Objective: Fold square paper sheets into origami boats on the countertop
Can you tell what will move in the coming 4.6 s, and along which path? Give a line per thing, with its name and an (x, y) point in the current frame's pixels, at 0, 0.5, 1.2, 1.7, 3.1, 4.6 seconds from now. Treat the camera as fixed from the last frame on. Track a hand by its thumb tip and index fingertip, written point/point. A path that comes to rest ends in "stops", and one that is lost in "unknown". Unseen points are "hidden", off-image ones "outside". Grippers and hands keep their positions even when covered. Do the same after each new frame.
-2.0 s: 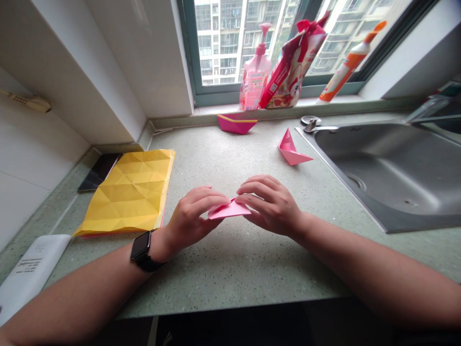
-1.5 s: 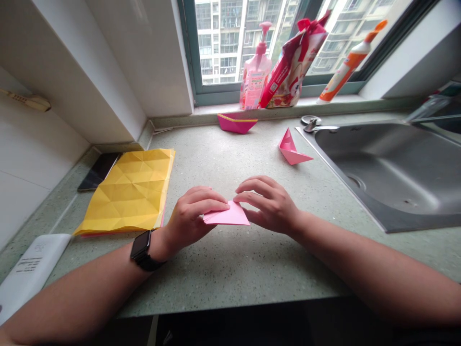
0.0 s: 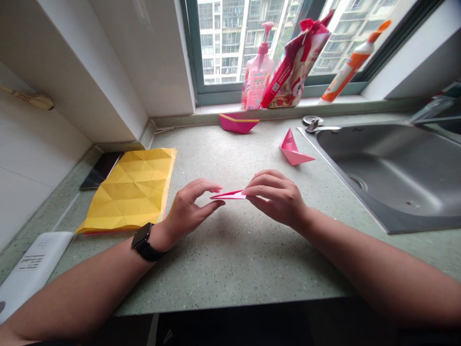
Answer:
left hand: (224, 201)/(222, 195) (221, 198)/(224, 197) (229, 207)/(231, 207) (215, 188)/(213, 188) (223, 195)/(218, 191) (222, 190)/(215, 195)
right hand: (245, 195)/(242, 198) (241, 203)/(238, 187) (235, 206)/(231, 206) (247, 191)/(244, 192) (256, 189)/(249, 190) (239, 209)/(240, 212)

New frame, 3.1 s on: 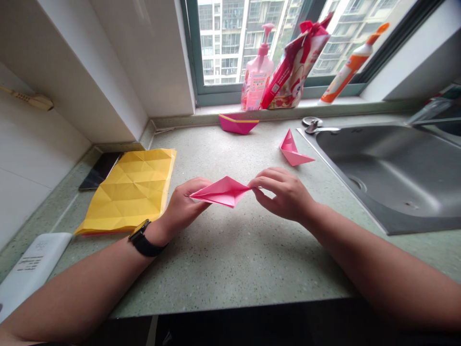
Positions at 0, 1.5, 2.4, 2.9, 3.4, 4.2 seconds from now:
pink origami boat: (222, 192) (228, 194) (224, 194) (230, 203) (228, 195) (227, 205)
left hand: (222, 196)/(218, 192) (222, 191)/(215, 196) (230, 204)/(227, 205) (231, 205)/(228, 206) (234, 211)/(232, 192) (227, 192)/(228, 193)
right hand: (256, 189)/(249, 191) (239, 210)/(240, 213) (247, 200)/(243, 203) (236, 210)/(237, 207) (244, 196)/(245, 203) (237, 204)/(230, 204)

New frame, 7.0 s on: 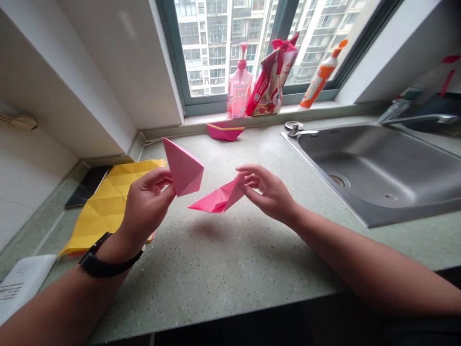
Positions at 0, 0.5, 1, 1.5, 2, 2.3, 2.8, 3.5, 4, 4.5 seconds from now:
pink origami boat: (183, 168) (206, 201) (210, 206) (211, 205) (211, 205) (211, 208) (210, 209) (207, 209) (209, 205) (212, 198)
pink origami boat: (219, 199) (246, 228) (246, 228) (231, 213) (230, 214) (231, 215) (229, 215) (219, 210) (216, 206) (214, 203)
left hand: (190, 183)/(185, 176) (212, 204)/(211, 199) (216, 208)/(216, 202) (214, 208)/(216, 200) (216, 208)/(216, 202) (217, 211)/(214, 203) (215, 212)/(213, 204) (216, 213)/(212, 207) (216, 209)/(214, 206) (204, 206)/(212, 206)
right hand: (240, 187)/(235, 174) (239, 179)/(239, 179) (257, 217)/(240, 204) (237, 200)/(241, 198) (233, 193)/(240, 192) (232, 193)/(239, 192) (232, 190)/(239, 191) (230, 195)/(234, 194) (222, 214)/(224, 203) (232, 202)/(228, 180)

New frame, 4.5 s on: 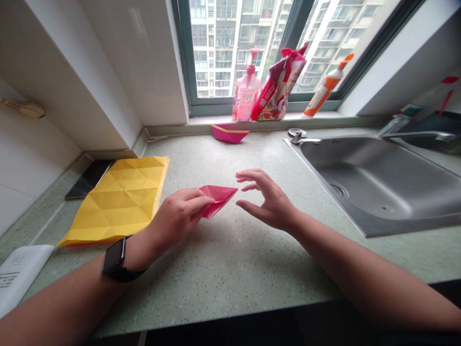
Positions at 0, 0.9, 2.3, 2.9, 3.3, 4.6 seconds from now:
pink origami boat: (215, 198) (216, 205) (281, 154) (280, 156) stops
pink origami boat: (218, 203) (217, 211) (282, 161) (279, 163) stops
left hand: (207, 206)/(214, 206) (210, 210)/(215, 200) (208, 214)/(218, 206) (210, 214)/(218, 209) (210, 215)/(219, 210) (157, 191)/(151, 189)
right hand: (236, 203)/(233, 181) (233, 208)/(228, 209) (290, 162)/(293, 161) (294, 169)/(288, 169) (292, 168)/(288, 165) (244, 190)/(240, 183)

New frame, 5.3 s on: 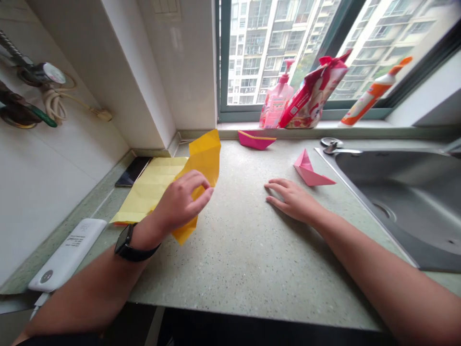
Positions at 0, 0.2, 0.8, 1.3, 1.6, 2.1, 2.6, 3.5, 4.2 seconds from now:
golden yellow creased paper sheet: (197, 181) (227, 210) (239, 214) (244, 218) (244, 222) (245, 227) (245, 209) (250, 185) (255, 194)
left hand: (209, 189)/(207, 194) (221, 206)/(224, 204) (229, 228)/(237, 220) (229, 258)/(242, 221) (232, 218)/(229, 188) (231, 226)/(227, 187) (229, 254)/(237, 213) (220, 200)/(220, 204) (240, 209)/(240, 202)
right hand: (266, 198)/(262, 189) (267, 197)/(262, 189) (253, 213)/(246, 199) (254, 219)/(247, 194) (253, 222)/(246, 195) (254, 223)/(247, 195) (261, 231)/(251, 196) (288, 177)/(278, 164) (260, 215)/(245, 193)

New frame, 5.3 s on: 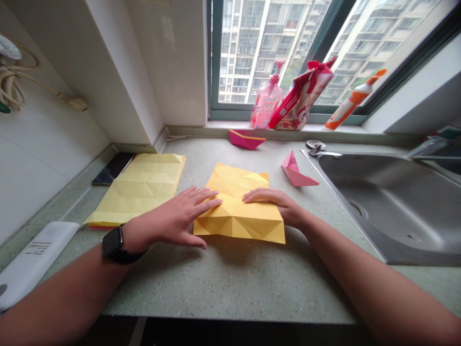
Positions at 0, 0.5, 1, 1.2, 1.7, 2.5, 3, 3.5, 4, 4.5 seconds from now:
golden yellow creased paper sheet: (238, 203) (232, 200) (228, 204) (230, 210) (233, 211) (221, 194) stops
left hand: (206, 243)/(224, 204) (193, 210)/(212, 202) (208, 200)/(203, 205) (203, 200)/(204, 201) (219, 222)/(227, 212) (221, 218)/(226, 208) (223, 225)/(232, 225) (222, 225)/(230, 226) (221, 223)/(234, 223) (222, 227)/(232, 224)
right hand: (255, 210)/(245, 206) (258, 219)/(249, 201) (256, 204)/(249, 200) (254, 204)/(250, 201) (254, 200)/(251, 193) (240, 223)/(229, 222) (242, 225)/(232, 224) (256, 216)/(257, 222) (250, 216)/(242, 211) (244, 231)/(232, 222)

